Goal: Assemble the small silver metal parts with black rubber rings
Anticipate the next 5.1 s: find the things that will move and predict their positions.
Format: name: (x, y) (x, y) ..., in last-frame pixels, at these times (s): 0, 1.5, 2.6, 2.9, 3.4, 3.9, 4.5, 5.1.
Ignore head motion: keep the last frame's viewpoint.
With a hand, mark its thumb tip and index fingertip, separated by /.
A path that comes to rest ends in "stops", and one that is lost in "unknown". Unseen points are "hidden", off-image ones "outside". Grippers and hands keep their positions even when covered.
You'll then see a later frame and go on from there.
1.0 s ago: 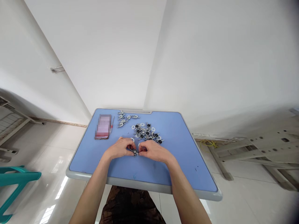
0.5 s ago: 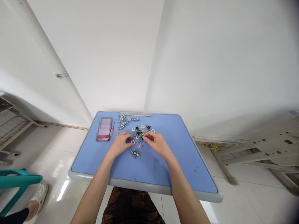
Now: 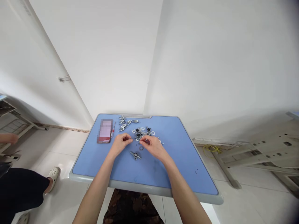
silver metal part with black center: (136, 156) (136, 156) (135, 155) (136, 156) (135, 154) (135, 154) (139, 150) (140, 152)
small silver ring piece: (132, 140) (136, 152) (140, 147) (138, 150) (136, 154) (137, 154) (141, 149) (141, 149)
left hand: (132, 140)/(132, 141) (134, 151)/(133, 153) (134, 157)/(135, 161) (133, 155)/(133, 159) (132, 156)/(135, 151) (134, 155)/(135, 153) (138, 151)/(139, 150) (138, 152)/(140, 150)
right hand: (141, 141)/(141, 144) (141, 154)/(139, 157) (139, 144)/(139, 147) (141, 149)/(136, 151) (142, 154)/(137, 155) (141, 155)/(140, 157) (145, 152)/(145, 155) (146, 152)/(146, 155)

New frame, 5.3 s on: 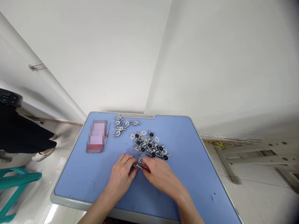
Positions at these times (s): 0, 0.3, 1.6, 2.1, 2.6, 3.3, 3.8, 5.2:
silver metal part with black center: (137, 166) (138, 165) (132, 160) (130, 158) (129, 157) (128, 158) (132, 160) (133, 165)
small silver ring piece: (140, 162) (140, 162) (133, 159) (131, 157) (129, 156) (130, 156) (134, 158) (134, 164)
left hand: (136, 166)/(138, 164) (136, 166)/(138, 163) (131, 161)/(131, 157) (130, 159)/(129, 157) (129, 157)/(129, 155) (128, 158)/(129, 156) (128, 161)/(130, 158) (131, 165)/(133, 162)
right hand: (146, 166)/(146, 170) (145, 167)/(146, 170) (136, 161)/(134, 161) (134, 159)/(133, 160) (134, 159)/(132, 158) (133, 160)/(133, 159) (140, 159)/(136, 156) (138, 167)/(135, 166)

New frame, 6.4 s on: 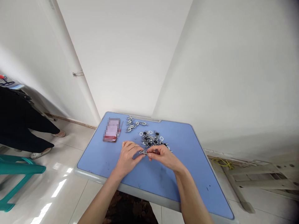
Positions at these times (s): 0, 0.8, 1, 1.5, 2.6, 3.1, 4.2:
silver metal part with black center: (143, 152) (141, 150) (140, 149) (141, 147) (137, 153) stops
left hand: (145, 154)/(144, 151) (142, 151)/(142, 148) (141, 150)/(141, 149) (140, 148)/(141, 145) (139, 156)/(143, 149) (135, 154)/(141, 144) (135, 152)/(140, 152)
right hand: (148, 154)/(147, 157) (146, 152)/(147, 156) (144, 150)/(146, 155) (144, 147)/(145, 155) (143, 154)/(141, 153) (141, 153)/(139, 152) (141, 152)/(139, 152)

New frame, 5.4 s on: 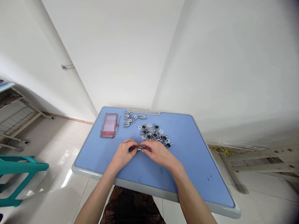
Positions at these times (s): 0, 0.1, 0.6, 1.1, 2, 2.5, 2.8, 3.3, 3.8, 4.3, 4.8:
small silver ring piece: (139, 149) (139, 148) (139, 149) (138, 148) (138, 146) (137, 146) (136, 145) (128, 140) (130, 141) (130, 141) hidden
left hand: (136, 148)/(141, 148) (137, 149)/(141, 147) (139, 151)/(141, 148) (137, 150)/(141, 148) (137, 147)/(137, 149) (137, 146)/(136, 149) (135, 144)/(134, 146) (125, 140)/(125, 142) (139, 155)/(138, 155) (138, 148)/(139, 153) (136, 144)/(138, 143)
right hand: (143, 150)/(140, 148) (144, 149)/(141, 148) (143, 149)/(141, 150) (142, 150)/(140, 148) (139, 150)/(139, 147) (143, 143)/(143, 147) (145, 142)/(146, 146) (139, 154)/(139, 151) (141, 154)/(140, 157) (141, 149)/(138, 149) (140, 143)/(139, 146)

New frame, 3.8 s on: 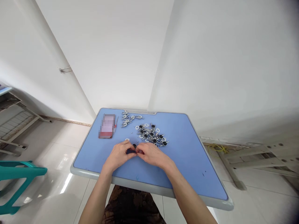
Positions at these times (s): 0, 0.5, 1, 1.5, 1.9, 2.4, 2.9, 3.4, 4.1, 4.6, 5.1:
left hand: (136, 154)/(136, 154) (135, 147)/(136, 151) (133, 142)/(135, 142) (135, 146)/(134, 141) (132, 144)/(133, 140) (131, 148)/(135, 142) (132, 147)/(136, 143) (131, 147)/(135, 143) (128, 147)/(134, 142) stops
right hand: (139, 153)/(138, 155) (138, 148)/(136, 148) (137, 142)/(137, 145) (136, 141)/(135, 145) (137, 140)/(136, 144) (137, 143)/(135, 146) (138, 144)/(135, 146) (139, 144)/(136, 145) (141, 141)/(139, 142) (142, 144)/(139, 146) (141, 146)/(136, 145)

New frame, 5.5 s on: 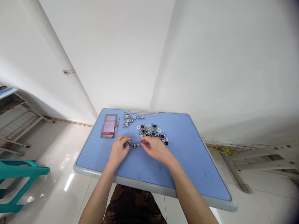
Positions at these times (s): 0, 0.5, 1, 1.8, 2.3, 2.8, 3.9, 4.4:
small silver ring piece: hidden (128, 140) (127, 140) (138, 142) (140, 143) (138, 144) stops
left hand: (125, 144)/(132, 140) (128, 140)/(128, 137) (127, 140)/(127, 138) (136, 141)/(137, 136) (132, 143)/(135, 139) (133, 146)/(137, 142) (136, 147)/(138, 144) (137, 146)/(140, 143)

